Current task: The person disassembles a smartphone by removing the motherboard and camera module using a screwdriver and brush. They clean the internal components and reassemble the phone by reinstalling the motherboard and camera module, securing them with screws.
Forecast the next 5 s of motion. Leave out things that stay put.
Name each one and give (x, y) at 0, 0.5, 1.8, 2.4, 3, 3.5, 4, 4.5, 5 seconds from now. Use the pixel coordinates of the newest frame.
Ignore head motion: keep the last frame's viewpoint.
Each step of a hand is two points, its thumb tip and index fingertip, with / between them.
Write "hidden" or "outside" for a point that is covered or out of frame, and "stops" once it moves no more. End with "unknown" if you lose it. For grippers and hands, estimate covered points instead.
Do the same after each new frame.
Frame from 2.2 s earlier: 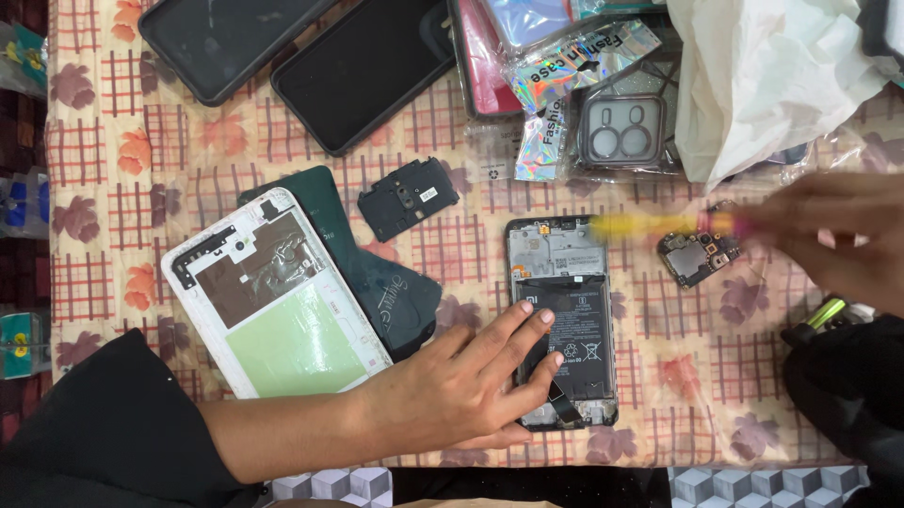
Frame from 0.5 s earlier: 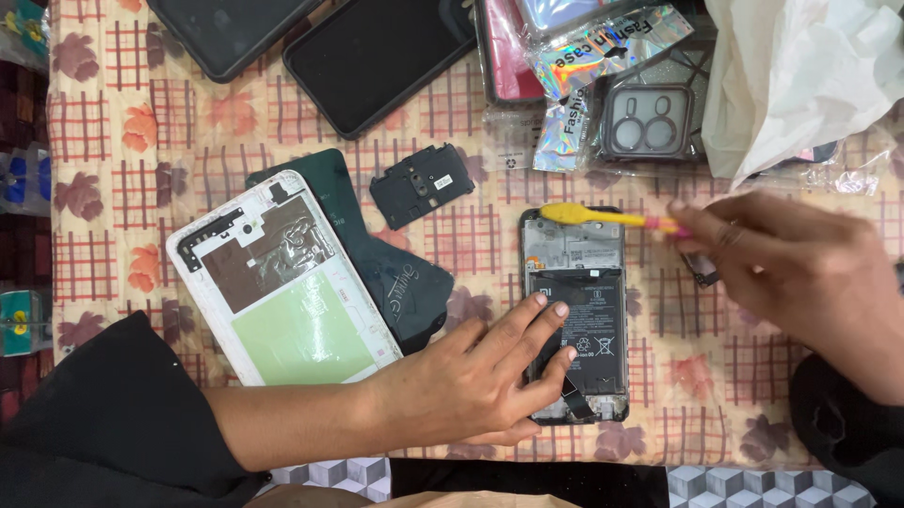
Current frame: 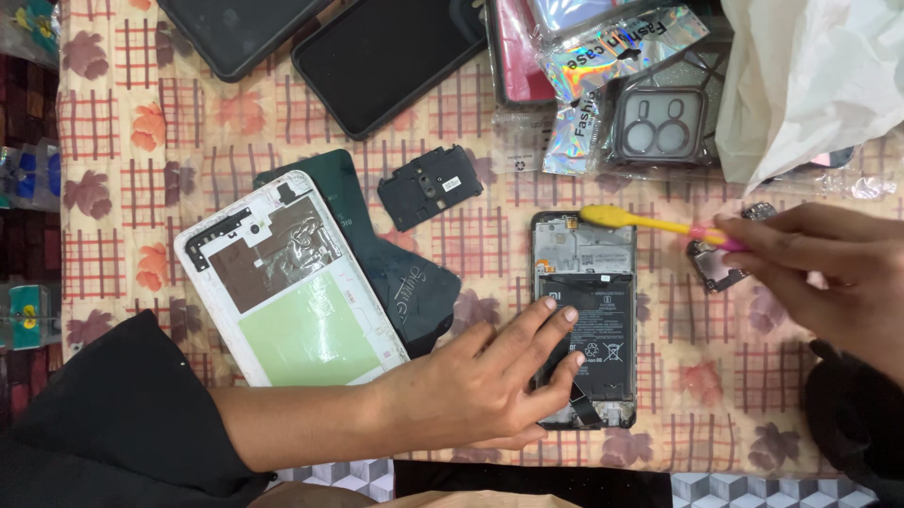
yellow and pink toothbrush: (698, 233) (676, 239) (719, 248) (684, 224) (649, 252) (677, 244) (703, 269) (849, 205) outside
right hand: (736, 252)/(715, 213) (719, 265)/(700, 236) (764, 255)/(733, 233) (723, 259)/(700, 255) (688, 272)/(661, 235) (717, 264)/(699, 238) (752, 268)/(722, 252) (791, 268)/(763, 219) (772, 278)/(744, 214)

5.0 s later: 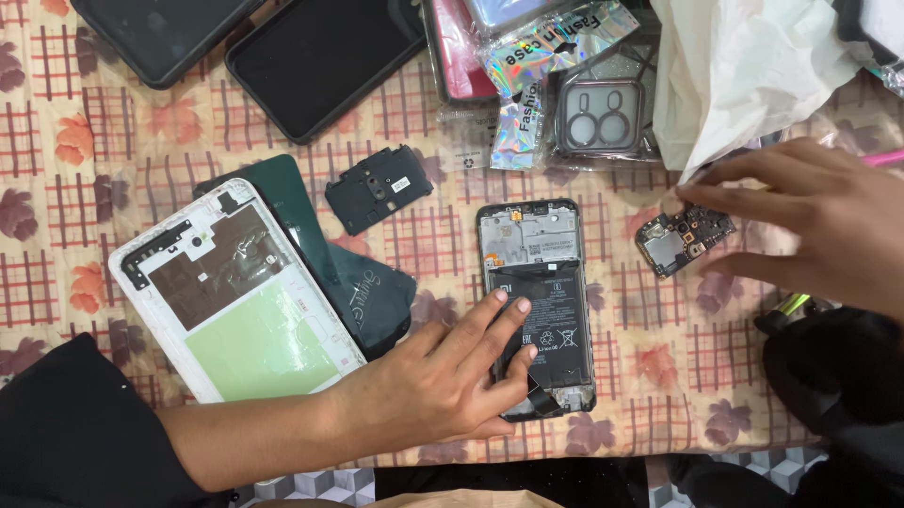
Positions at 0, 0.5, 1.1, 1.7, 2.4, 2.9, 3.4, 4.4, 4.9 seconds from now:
yellow and pink toothbrush: (876, 159) (803, 177) stops
phone motherboard: (684, 236) (677, 259) (510, 247) (511, 245) (510, 242) (516, 241) (520, 238) (535, 239) (532, 244)
left hand: (516, 433)/(512, 350) (517, 435)/(514, 347) (518, 421)/(517, 347) (516, 403)/(516, 345) (519, 398)/(515, 343) (516, 390)/(517, 346) (523, 421)/(514, 347) (519, 401)/(523, 343) (504, 349)/(504, 328)
right hand: (715, 258)/(687, 199) (705, 248)/(707, 231) (566, 238)/(546, 204) (559, 240)/(536, 204) (555, 255)/(528, 223) (573, 273)/(556, 244) (573, 259)/(566, 251) (620, 286)/(571, 261) (588, 283)/(559, 265)

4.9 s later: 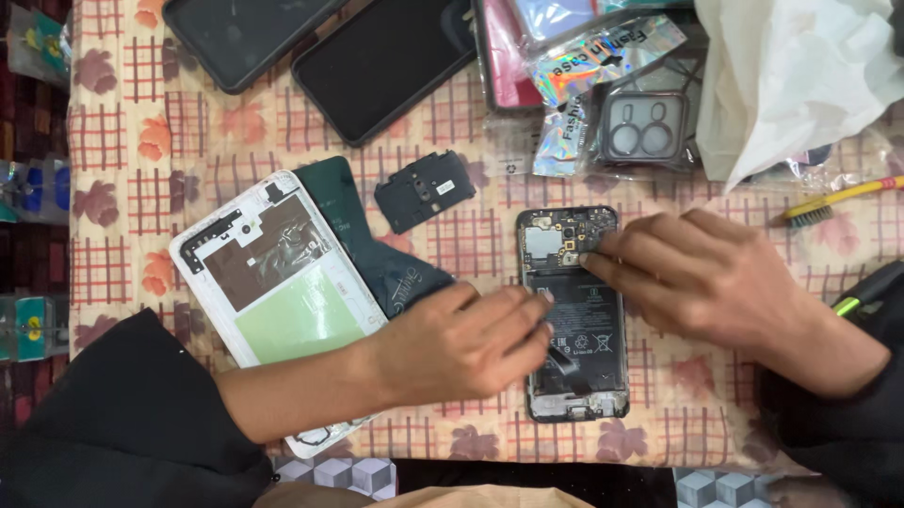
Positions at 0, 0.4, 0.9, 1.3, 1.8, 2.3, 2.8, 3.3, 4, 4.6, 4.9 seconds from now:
black plastic motherboard cover: (424, 192) (424, 192) (424, 192) (424, 192) (424, 192) (424, 192) (424, 192) (430, 170) (574, 239) stops
black and green screwdriver: (862, 295) (862, 295) (862, 295) (862, 295) (862, 295) (862, 295) (862, 295) (862, 295) (862, 295) (846, 295) outside
left hand: (533, 339)/(535, 319) (519, 280)/(527, 266) (509, 279)/(534, 254) (509, 284)/(539, 256) (514, 277)/(539, 246) (498, 277)/(544, 248) (495, 277)/(545, 246) (430, 213)/(385, 149) (560, 286)/(540, 218) (565, 274)/(547, 218) (562, 273)/(580, 220)
right hand: (623, 283)/(594, 262) (603, 332)/(553, 308) (599, 326)/(552, 298) (599, 325)/(554, 298) (600, 323)/(553, 296) (605, 321)/(557, 296) (699, 335)/(643, 290) (840, 220)/(833, 168) (835, 260)/(826, 202) (826, 300)/(809, 275) (825, 282)/(827, 268)

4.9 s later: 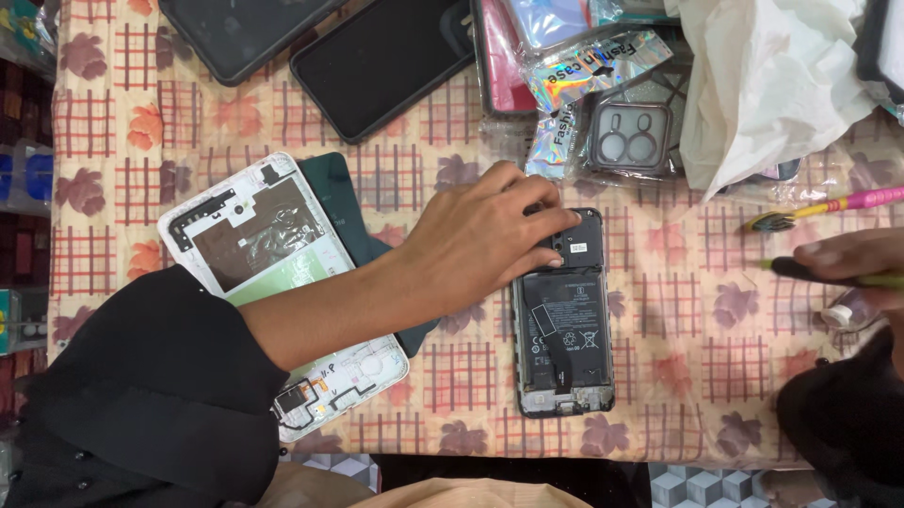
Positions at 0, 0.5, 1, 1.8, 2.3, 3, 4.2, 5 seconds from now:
black and green screwdriver: (862, 278) (665, 217) (639, 218) (644, 209) (633, 195) (625, 225) (677, 169) (675, 204)
right hand: (790, 277)/(791, 264) (644, 250)/(732, 186) (622, 238)/(696, 191) (632, 243)/(698, 209) (594, 235)/(682, 172) (594, 270)/(674, 233) (631, 232)/(714, 158) (635, 241)/(717, 200)

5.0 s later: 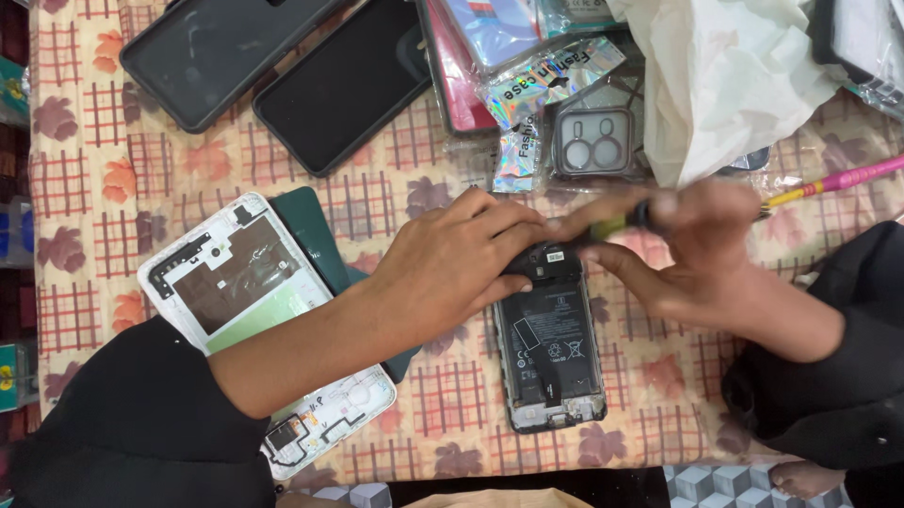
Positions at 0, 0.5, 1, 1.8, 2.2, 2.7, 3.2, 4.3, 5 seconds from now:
black and green screwdriver: (599, 230) (606, 251) (589, 243) (584, 264) (646, 227) (631, 230) (580, 262) (608, 233) (669, 224)
left hand: (523, 293)/(542, 234) (526, 294)/(532, 233) (524, 294)/(525, 241) (525, 296)/(527, 231) (524, 300)/(524, 231) (523, 299)/(523, 231) (521, 295)/(517, 237) (500, 279)/(524, 225) (524, 278)/(525, 223)
right hand: (597, 254)/(659, 211) (571, 274)/(629, 238) (578, 280)/(638, 237) (579, 281)/(584, 238) (598, 240)/(697, 205) (596, 248)/(689, 211) (570, 288)/(620, 267) (590, 263)/(666, 211) (603, 228)/(740, 204)

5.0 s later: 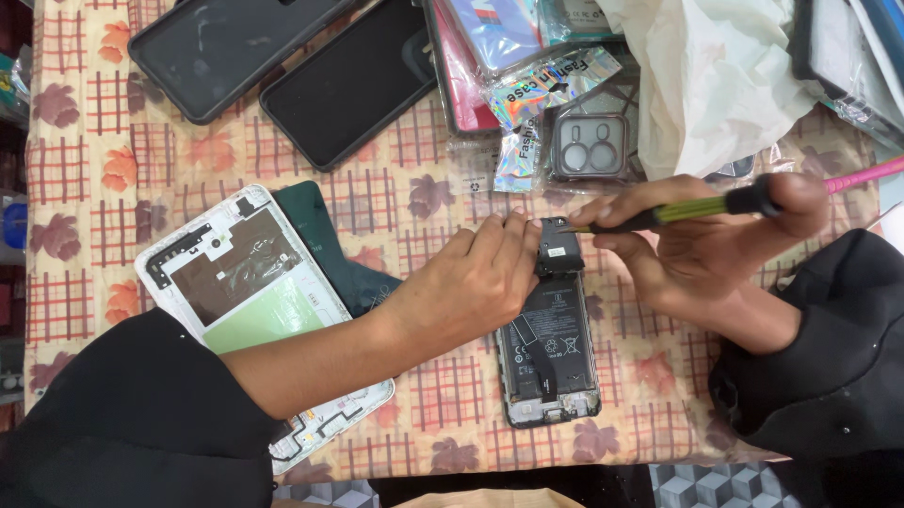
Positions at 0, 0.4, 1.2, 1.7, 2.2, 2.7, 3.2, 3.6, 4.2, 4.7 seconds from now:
black plastic motherboard cover: (547, 248) (552, 250) (422, 210) (441, 239) (462, 269) stops
black and green screwdriver: (664, 214) (689, 167) (646, 175) (652, 176) (553, 208) (545, 217) (512, 248) (515, 236) (521, 226) (556, 219)
left hand: (523, 273)/(524, 220) (520, 260)/(526, 220) (426, 222)/(435, 194) (444, 252)/(454, 234) (467, 285)/(465, 277) (472, 286)/(466, 276) (473, 288)/(465, 276) (476, 290)/(467, 276) (480, 291)/(472, 278) (472, 284)/(471, 277)
right hand: (600, 223)/(731, 190) (630, 194)/(797, 155) (604, 204)/(730, 144) (609, 197)/(752, 147) (519, 239)/(621, 149) (507, 246)/(600, 175) (496, 276)/(544, 219) (497, 254)/(552, 206) (507, 253)/(559, 196) (523, 235)/(631, 168)

